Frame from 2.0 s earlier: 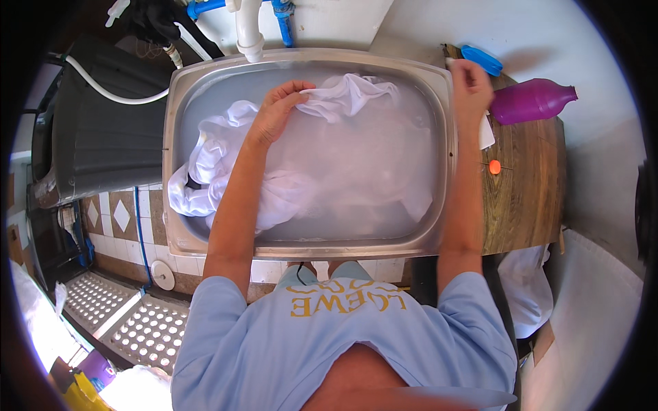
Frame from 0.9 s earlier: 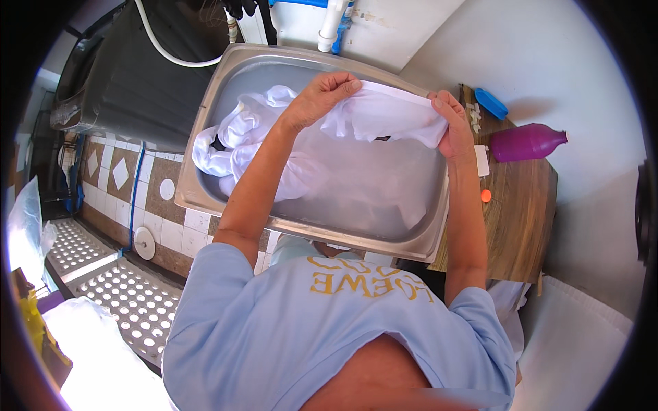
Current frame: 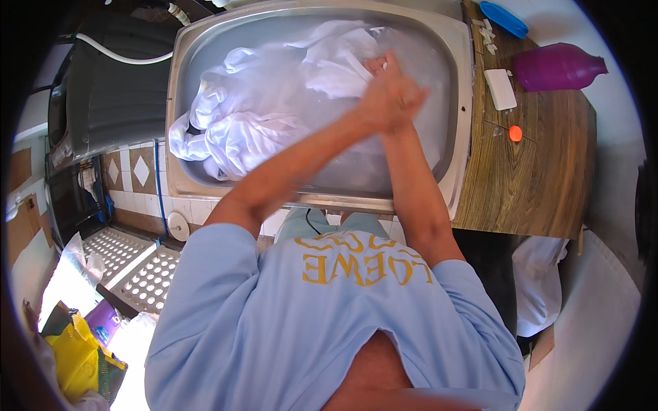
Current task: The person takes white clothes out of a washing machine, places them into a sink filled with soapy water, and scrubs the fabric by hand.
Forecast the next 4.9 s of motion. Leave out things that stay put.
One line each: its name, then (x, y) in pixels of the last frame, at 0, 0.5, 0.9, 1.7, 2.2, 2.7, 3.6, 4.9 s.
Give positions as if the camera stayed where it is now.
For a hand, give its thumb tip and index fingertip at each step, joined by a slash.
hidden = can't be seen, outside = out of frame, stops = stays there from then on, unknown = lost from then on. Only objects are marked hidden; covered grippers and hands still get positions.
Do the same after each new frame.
wet white garment: (341, 64) (340, 75) (331, 66) (351, 73) (361, 70) (361, 73) (390, 66) (345, 72)
left hand: (384, 42)/(374, 53) (387, 45)/(380, 55) (382, 43)/(373, 52) (341, 69)/(324, 67) (344, 62)/(344, 62) (350, 60)/(362, 63) (477, 82)/(481, 73) (339, 44)/(337, 52)
right hand: (384, 48)/(365, 46) (384, 44)/(361, 39) (389, 44)/(367, 46) (394, 37)/(387, 56) (412, 35)/(398, 47) (404, 30)/(390, 43) (428, 57)/(412, 41) (381, 47)/(372, 43)

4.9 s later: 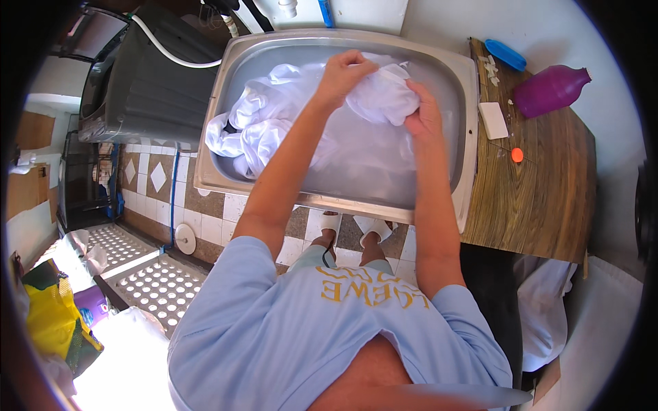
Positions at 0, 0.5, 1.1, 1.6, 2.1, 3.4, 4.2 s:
wet white garment: (380, 95) (360, 90) (368, 91) (374, 85) (366, 86) (381, 87) (339, 116)
left hand: (379, 69)/(376, 75) (396, 79)/(397, 80) (404, 71)/(399, 74) (410, 86)/(405, 87) (414, 76)/(404, 81) (422, 80)/(414, 83) (418, 85)/(411, 89)
right hand: (413, 77)/(405, 73) (401, 79)/(384, 83) (418, 76)/(393, 72) (422, 80)/(410, 89) (421, 78)/(404, 78) (430, 81)/(410, 81) (413, 69)/(400, 72)

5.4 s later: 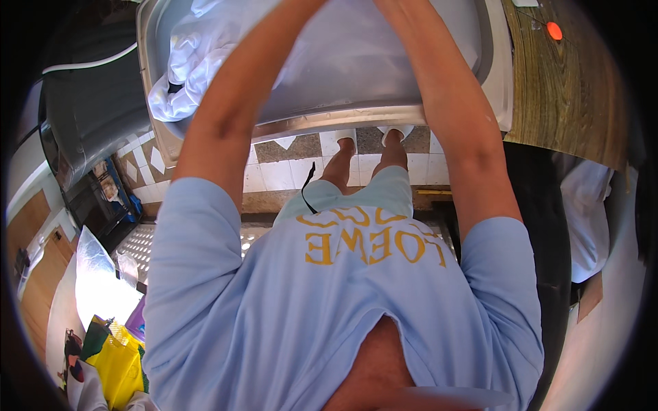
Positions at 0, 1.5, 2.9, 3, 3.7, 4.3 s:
wet white garment: (334, 21) hidden outside outside outside outside

